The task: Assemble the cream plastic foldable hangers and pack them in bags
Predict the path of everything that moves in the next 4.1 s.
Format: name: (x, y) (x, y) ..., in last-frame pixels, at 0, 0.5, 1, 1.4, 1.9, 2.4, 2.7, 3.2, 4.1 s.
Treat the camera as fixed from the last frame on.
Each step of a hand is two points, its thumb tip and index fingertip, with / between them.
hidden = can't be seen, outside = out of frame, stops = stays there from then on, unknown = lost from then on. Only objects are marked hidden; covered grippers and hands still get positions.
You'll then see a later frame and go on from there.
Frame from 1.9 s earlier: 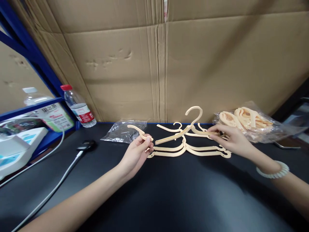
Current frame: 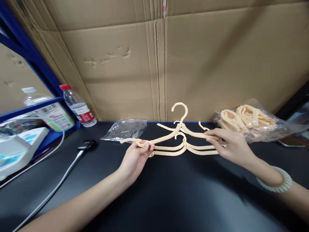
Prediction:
cream plastic foldable hanger: (180, 127) (183, 143) (186, 148) (187, 145) stops
cream plastic foldable hanger: (175, 130) (175, 130) (175, 130) (175, 130) (175, 130) (175, 130) (175, 130) (187, 127) (184, 130)
left hand: (149, 144)/(146, 144) (173, 189)/(185, 187) (171, 182)/(182, 178) (170, 180)/(179, 171) (170, 178)/(179, 170) (171, 180)/(179, 174) (171, 181)/(179, 174) (171, 180)/(180, 174) (167, 153)/(168, 159)
right hand: (209, 137)/(205, 136) (209, 150)/(209, 152) (218, 159)/(218, 160) (215, 152)/(218, 153) (215, 147)/(218, 149) (218, 132)/(210, 130) (212, 132)/(204, 132) (215, 127)/(210, 128) (203, 131)/(199, 129)

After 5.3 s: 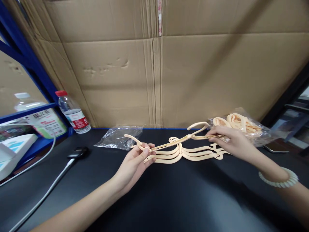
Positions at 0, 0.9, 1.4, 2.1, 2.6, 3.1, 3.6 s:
cream plastic foldable hanger: (188, 137) (183, 143) (175, 135) (180, 153) (181, 156) (179, 147) (179, 147)
left hand: (150, 148)/(149, 151) (152, 157)/(145, 158) (146, 153)/(143, 152) (165, 197)/(176, 190) (164, 188)/(171, 165) (167, 167)/(164, 147) (166, 159)/(163, 142)
right hand: (210, 137)/(207, 138) (209, 140)/(205, 141) (206, 143)/(202, 144) (212, 160)/(210, 162) (202, 157)/(198, 150) (183, 151)/(185, 139) (188, 145)/(184, 138)

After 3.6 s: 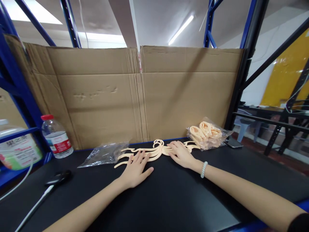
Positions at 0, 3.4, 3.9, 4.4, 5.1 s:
right hand: (171, 153)/(168, 147) (183, 163)/(179, 162) (182, 161)/(180, 162) (183, 156)/(178, 154) (180, 157)/(180, 158)

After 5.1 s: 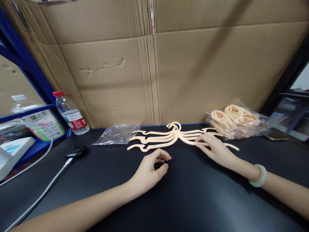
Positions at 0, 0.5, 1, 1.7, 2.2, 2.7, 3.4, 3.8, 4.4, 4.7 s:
cream plastic foldable hanger: (178, 137) (186, 126) (187, 125) (177, 137) (175, 132) (176, 133) (177, 132) (175, 132) (179, 140) (182, 176)
left hand: (167, 165)/(171, 160) (158, 151)/(153, 141) (157, 149)/(142, 133) (161, 149)/(156, 141) (160, 147)/(158, 147) (160, 146)/(157, 147) (159, 146)/(156, 148) (158, 146)/(156, 146) (161, 148)/(155, 142) (167, 151)/(162, 148)
right hand: (198, 144)/(197, 145) (202, 138)/(201, 136) (202, 140)/(198, 138) (199, 149)/(192, 147) (202, 142)/(205, 143) (206, 139)/(203, 138) (207, 141)/(199, 138) (204, 147)/(196, 141) (207, 136)/(208, 129) (199, 147)/(200, 145)

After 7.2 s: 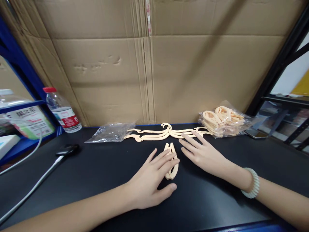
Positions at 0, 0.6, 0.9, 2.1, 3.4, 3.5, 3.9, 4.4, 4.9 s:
cream plastic foldable hanger: (169, 134) (169, 134) (169, 134) (169, 134) (180, 120) (180, 118) (182, 116) (167, 130) (167, 131)
cream plastic foldable hanger: (171, 163) (165, 159) stops
left hand: (174, 187)/(183, 163) (167, 173)/(174, 163) (163, 167)/(169, 154) (148, 150)/(153, 146) (143, 136)/(145, 139) (143, 137)/(145, 136) (145, 140)/(143, 125) (151, 148)/(155, 137) (152, 149)/(155, 140)
right hand: (188, 154)/(182, 151) (190, 153)/(182, 151) (190, 153)/(182, 151) (190, 153)/(182, 149) (204, 129)/(202, 128) (205, 128)/(203, 126) (205, 129)/(202, 127) (197, 139)/(187, 135) (197, 136)/(199, 133)

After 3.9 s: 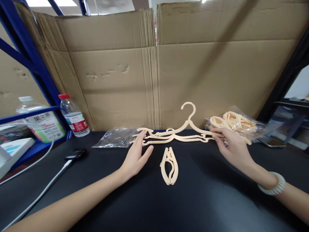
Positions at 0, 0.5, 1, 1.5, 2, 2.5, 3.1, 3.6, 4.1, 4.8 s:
cream plastic foldable hanger: (189, 122) (173, 137) (173, 137) (173, 136) (178, 151) (179, 175) (181, 179) (182, 177) (185, 166) (182, 162)
cream plastic foldable hanger: (169, 167) (169, 167) (169, 167) (169, 167) (169, 167) (169, 167) (169, 167) (169, 167) (169, 166) (166, 160)
left hand: (151, 146)/(149, 130) (157, 154)/(162, 143) (158, 156)/(161, 146) (157, 155)/(161, 145) (158, 148)/(156, 146) (164, 150)/(163, 155) (174, 162)/(172, 155) (171, 165)/(174, 156) (163, 183)/(178, 175) (165, 175)/(174, 168)
right hand: (214, 136)/(210, 133) (206, 146)/(195, 142) (206, 143)/(207, 140) (212, 144)/(198, 139) (202, 143)/(198, 139) (195, 159)/(189, 154) (197, 190)/(179, 171) (195, 178)/(182, 173) (194, 169)/(185, 162) (193, 172)/(183, 164)

